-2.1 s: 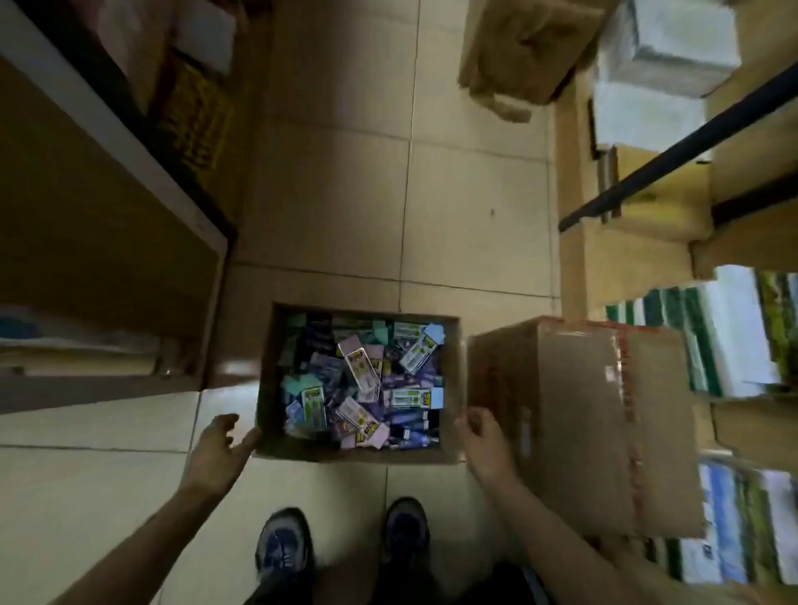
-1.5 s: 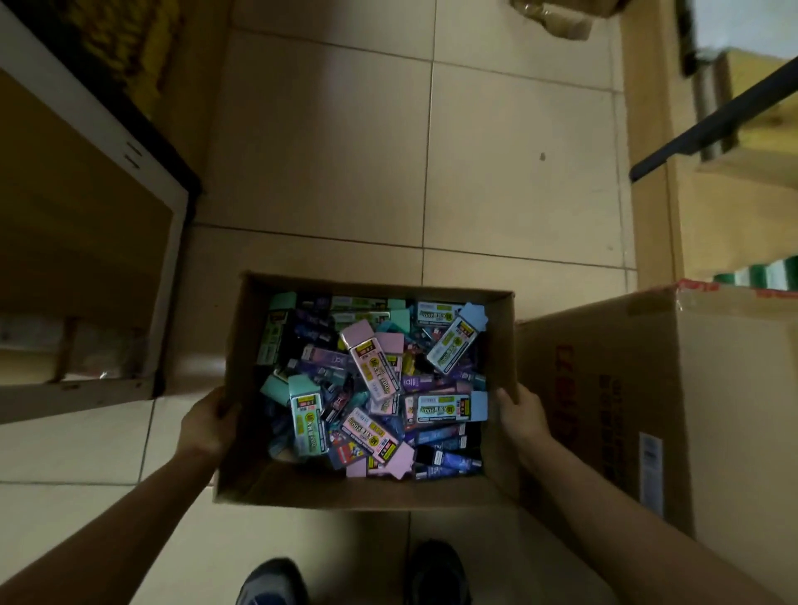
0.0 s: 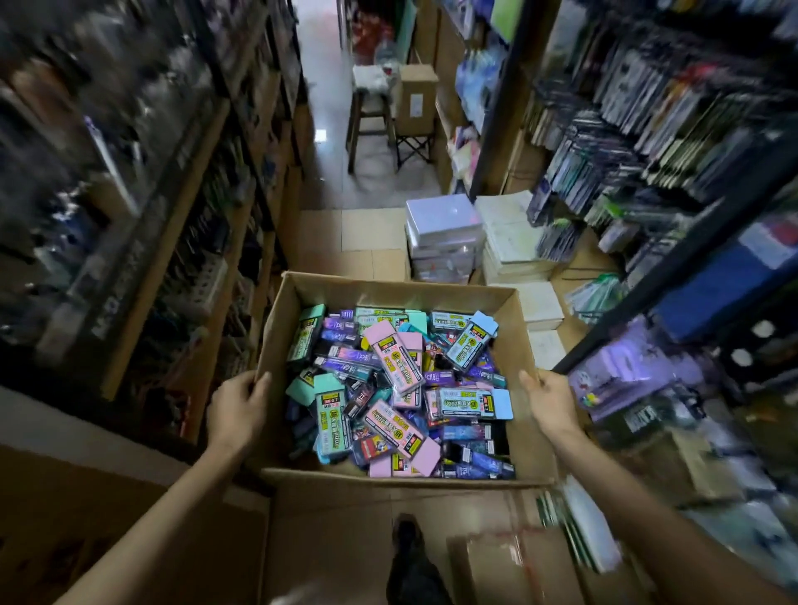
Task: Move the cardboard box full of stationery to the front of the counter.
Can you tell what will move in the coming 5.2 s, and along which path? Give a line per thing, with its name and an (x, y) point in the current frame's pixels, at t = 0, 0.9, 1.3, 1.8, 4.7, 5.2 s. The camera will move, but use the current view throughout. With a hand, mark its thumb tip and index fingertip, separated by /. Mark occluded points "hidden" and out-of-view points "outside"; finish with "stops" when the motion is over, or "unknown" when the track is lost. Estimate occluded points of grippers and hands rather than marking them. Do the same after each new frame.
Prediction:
open cardboard box of stationery: (399, 382) (364, 143) (360, 101) (347, 54) (418, 48) (419, 52)
left hand: (268, 373)/(275, 389) (284, 137)/(287, 150) (295, 91)/(298, 101) (297, 49)/(300, 56) (414, 43)/(413, 47) (417, 46)/(414, 49)
right hand: (520, 374)/(533, 392) (437, 142)/(440, 138) (418, 97)/(418, 104) (396, 55)/(396, 52) (428, 63)/(420, 56) (429, 69)/(422, 61)

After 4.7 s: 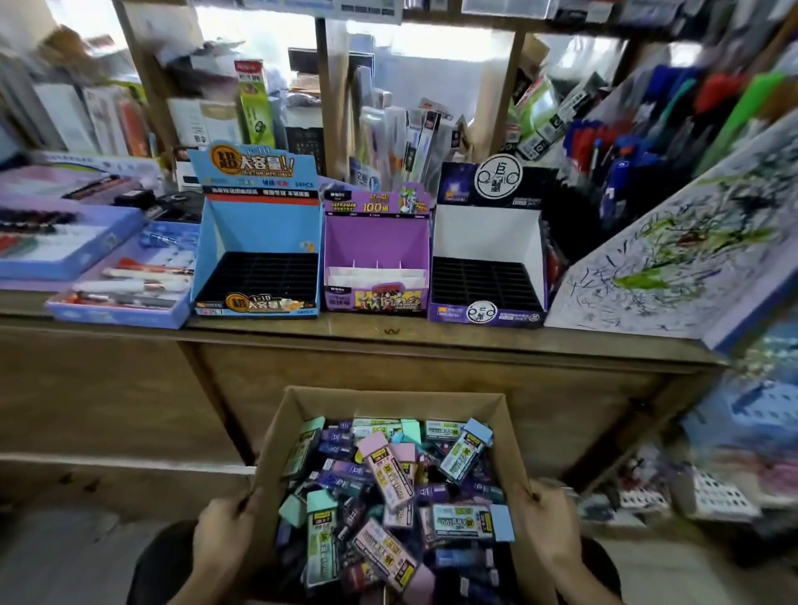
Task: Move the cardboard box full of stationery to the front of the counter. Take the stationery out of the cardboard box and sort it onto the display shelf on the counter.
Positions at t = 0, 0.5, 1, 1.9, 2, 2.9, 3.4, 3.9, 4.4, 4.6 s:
open cardboard box of stationery: (394, 499) (390, 499) (398, 412) stops
wide lead case with light blue cap: (470, 521) (470, 521) (470, 521) (451, 500) (454, 486) (398, 441) (407, 397) (448, 316) (492, 219) (463, 225)
wide lead case with pink cap: hidden hidden hidden hidden hidden (372, 425) (390, 422) (449, 300) (379, 256) (363, 268)
wide lead case with pink cap: (385, 472) (385, 472) (385, 472) (389, 473) (389, 474) (369, 408) (351, 366) (385, 308) (344, 241) (328, 253)
wide lead case with pink cap: (400, 490) (400, 490) (400, 490) (403, 494) (403, 493) (389, 408) (370, 365) (401, 345) (358, 281) (344, 292)
left hand: (258, 495)/(261, 507) (265, 484)/(264, 502) (370, 474)/(361, 477) (406, 506)/(394, 503) (402, 510)/(399, 503) (400, 437)/(389, 423) (387, 386)/(382, 374) (396, 318)/(406, 309) (356, 265)/(358, 251) (342, 277)/(344, 262)
right hand: (517, 487)/(531, 515) (512, 487)/(522, 511) (455, 522)/(448, 487) (440, 523)/(457, 499) (440, 507)/(456, 492) (381, 461)/(398, 410) (417, 401)/(421, 402) (463, 315)/(467, 307) (499, 209)/(506, 193) (463, 221)/(464, 204)

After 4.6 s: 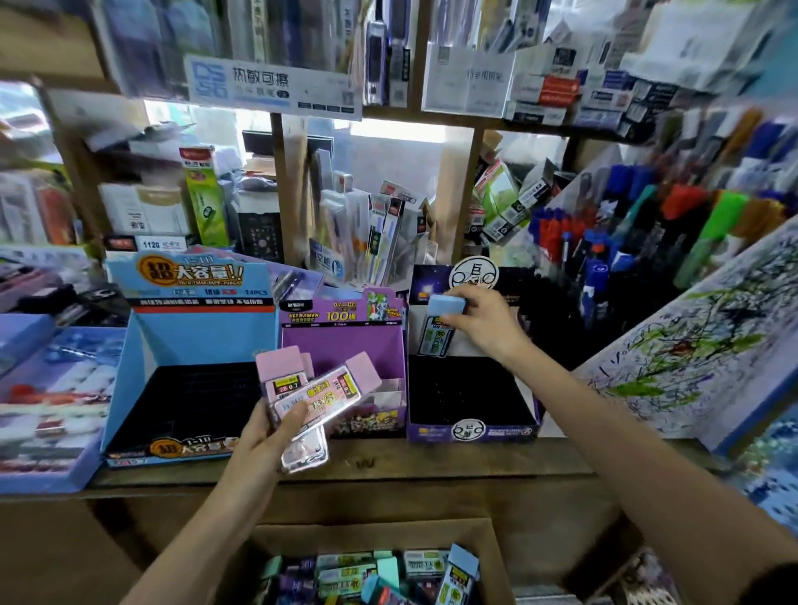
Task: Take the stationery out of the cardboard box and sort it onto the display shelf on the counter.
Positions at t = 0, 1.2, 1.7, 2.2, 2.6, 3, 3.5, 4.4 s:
wide lead case with light blue cap: (439, 327) (421, 334) stops
wide lead case with pink cap: (328, 393) (363, 388) (454, 365) (457, 335) (456, 336) (459, 337) hidden hidden
wide lead case with pink cap: (286, 382) (321, 383) (376, 416) (367, 416) (379, 424) (390, 406) (454, 355) (456, 342)
wide lead case with pink cap: (305, 430) (348, 430) (396, 428) (385, 430) (376, 414) (366, 399) (393, 429) (382, 450)
left hand: (302, 409)/(305, 384) (343, 406)/(345, 382) (387, 416)/(398, 398) (374, 417)/(381, 400) (386, 426)/(389, 402) (398, 413)/(393, 390) (394, 414)/(406, 403) (378, 432)/(396, 426)
right hand: (439, 320)/(438, 302) (412, 359)/(404, 379) (471, 358)/(465, 352) (465, 328)/(470, 329) (464, 334)/(463, 338) (453, 333)/(467, 366) (464, 349)/(463, 343) (464, 343)/(472, 342)

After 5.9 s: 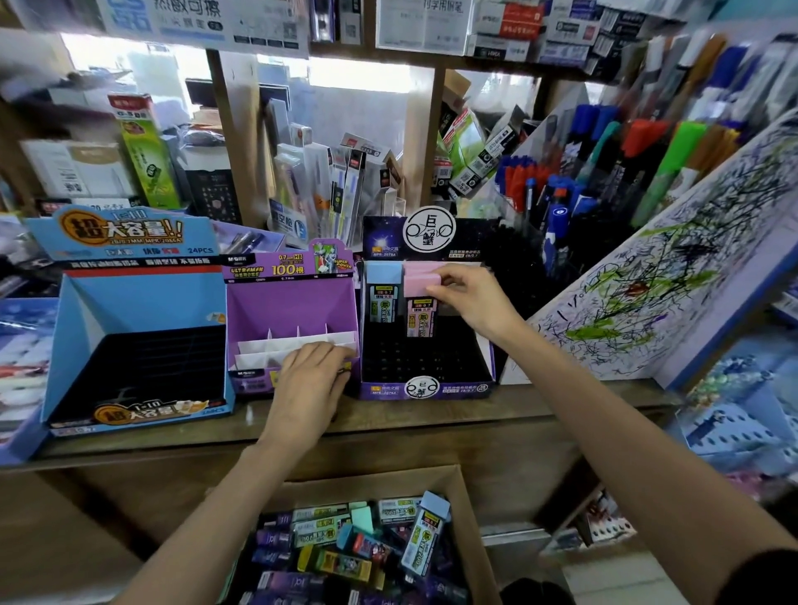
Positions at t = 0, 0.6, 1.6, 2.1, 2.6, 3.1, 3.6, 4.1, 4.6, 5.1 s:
slim purple lead tube with black cap: hidden hidden outside outside outside outside outside (408, 599) outside (368, 598)
slim green lead tube with black cap: hidden hidden hidden outside outside outside (311, 590) (297, 558) hidden hidden
slim dark blue lead tube with black cap: hidden hidden hidden hidden hidden outside (329, 602) (315, 565) hidden hidden
slim grey lead tube with black cap: hidden hidden hidden hidden hidden outside outside (262, 594) (294, 586) (293, 576)
blue lead case with red cartoon label: hidden hidden hidden hidden hidden outside outside (397, 597) outside outside
blue lead case with red cartoon label: hidden hidden hidden hidden hidden hidden hidden (382, 556) (317, 561) (318, 553)
left hand: (343, 380)/(351, 362) (318, 466)/(323, 439) outside outside outside outside outside outside/(295, 598) (340, 601)/(332, 575) (333, 601)/(325, 575)
right hand: (428, 290)/(422, 285) (425, 377)/(425, 370) outside/(377, 600) outside outside outside outside outside/(403, 603) outside/(345, 602) outside/(365, 594)

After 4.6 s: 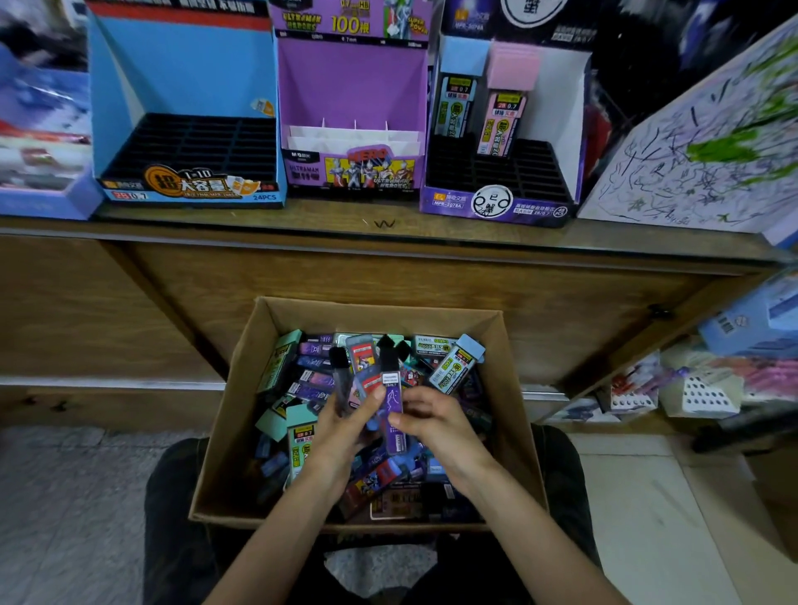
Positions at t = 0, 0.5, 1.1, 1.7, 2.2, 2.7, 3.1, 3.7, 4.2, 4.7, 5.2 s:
wide lead case with pink cap: hidden hidden (360, 311) (245, 292) (156, 273) (155, 278) (211, 283) (288, 270) (113, 186) (76, 187) (77, 184)
slim purple lead tube with black cap: (393, 402) (412, 391) (426, 228) (213, 63) (122, 49) (126, 63) stops
slim green lead tube with black cap: hidden hidden (376, 251) (295, 236) (238, 219) (243, 224) (281, 230) (357, 152) (176, 44) (162, 66) (155, 70)
slim dark blue lead tube with black cap: hidden hidden (375, 272) (298, 254) (240, 238) (241, 243) (285, 248) (329, 214) (139, 136) (125, 144) (120, 136)
slim grey lead tube with black cap: (342, 377) (342, 366) (305, 254) (210, 242) (145, 228) (155, 233) (200, 229) (228, 204) (22, 163) (16, 172) (9, 164)
blue lead case with red cartoon label: (372, 399) (375, 411) (334, 323) (249, 314) (186, 303) (192, 305) (232, 303) (267, 281) (120, 222) (105, 226) (103, 224)
blue lead case with red cartoon label: (363, 362) (366, 352) (341, 247) (254, 235) (190, 219) (196, 222) (240, 219) (269, 192) (67, 134) (60, 144) (58, 135)
left hand: (386, 391)/(375, 378) (380, 386)/(371, 373) (342, 291)/(339, 271) (253, 281)/(256, 257) (185, 266)/(201, 244) (199, 266)/(205, 244) (246, 265)/(254, 247) (273, 246)/(279, 236) (101, 184)/(102, 179) (84, 189)/(92, 182) (80, 185)/(85, 174)
right hand: (389, 417)/(387, 398) (409, 408)/(407, 391) (436, 212)/(437, 221) (223, 59)/(235, 42) (132, 49)/(140, 39) (144, 69)/(174, 99) (278, 209)/(277, 191) (396, 133)/(396, 131) (170, 21)/(178, 20) (152, 33)/(162, 29) (151, 36)/(194, 85)

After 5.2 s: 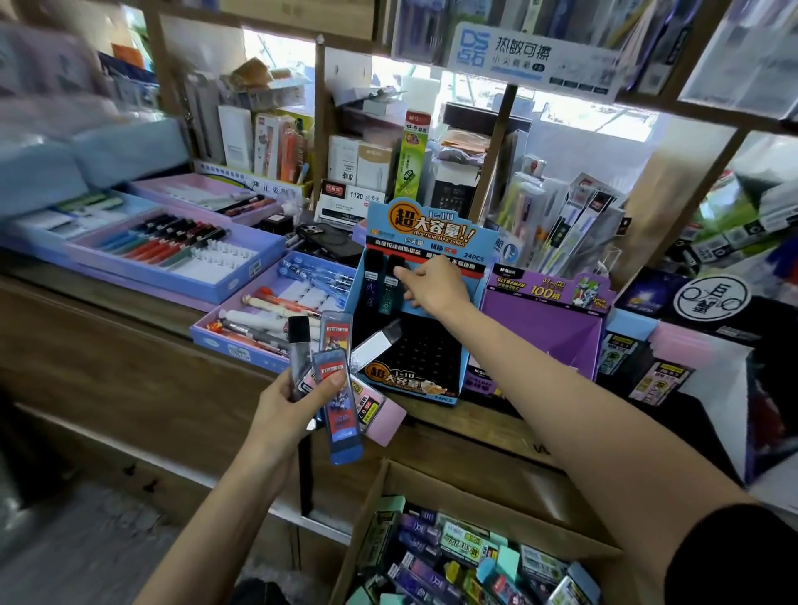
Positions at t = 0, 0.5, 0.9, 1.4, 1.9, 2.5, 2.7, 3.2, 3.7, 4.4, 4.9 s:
wide lead case with pink cap: (373, 410) (414, 402) (417, 396) (381, 400) (386, 401) (476, 396) (505, 392) (533, 383) (548, 366) (465, 390) (479, 403)
slim dark blue lead tube with black cap: (374, 347) (415, 333) (431, 299) (413, 283) (412, 290) (420, 284) stops
slim grey lead tube with black cap: (301, 353) (340, 347) (347, 344) (310, 352) (315, 357) (403, 342) (429, 348) (457, 345) (447, 347) (394, 348) (411, 348)
blue lead case with red cartoon label: (338, 407) (379, 399) (381, 403) (347, 409) (352, 411) (441, 402) (474, 406) (512, 403) (546, 389) (512, 313) (501, 326)
blue lead case with red cartoon label: (335, 338) (368, 328) (372, 327) (337, 336) (341, 339) (430, 324) (452, 328) (481, 329) (475, 339) (422, 355) (440, 360)
left hand: (340, 379)/(336, 362) (380, 373)/(373, 356) (384, 377)/(380, 358) (351, 382)/(348, 366) (352, 385)/(352, 368) (443, 371)/(437, 354) (470, 371)/(464, 360) (507, 372)/(501, 360) (492, 354)/(485, 343) (438, 372)/(431, 358) (455, 374)/(445, 359)
right hand: (398, 269)/(411, 299) (421, 321)/(418, 324) (450, 279)/(446, 278) (416, 269)/(419, 269) (416, 280)/(425, 284) (471, 392)/(469, 391) (529, 379)/(543, 381) (525, 407)/(518, 413) (572, 393)/(567, 399) (510, 304)/(531, 306) (500, 307)/(507, 309)

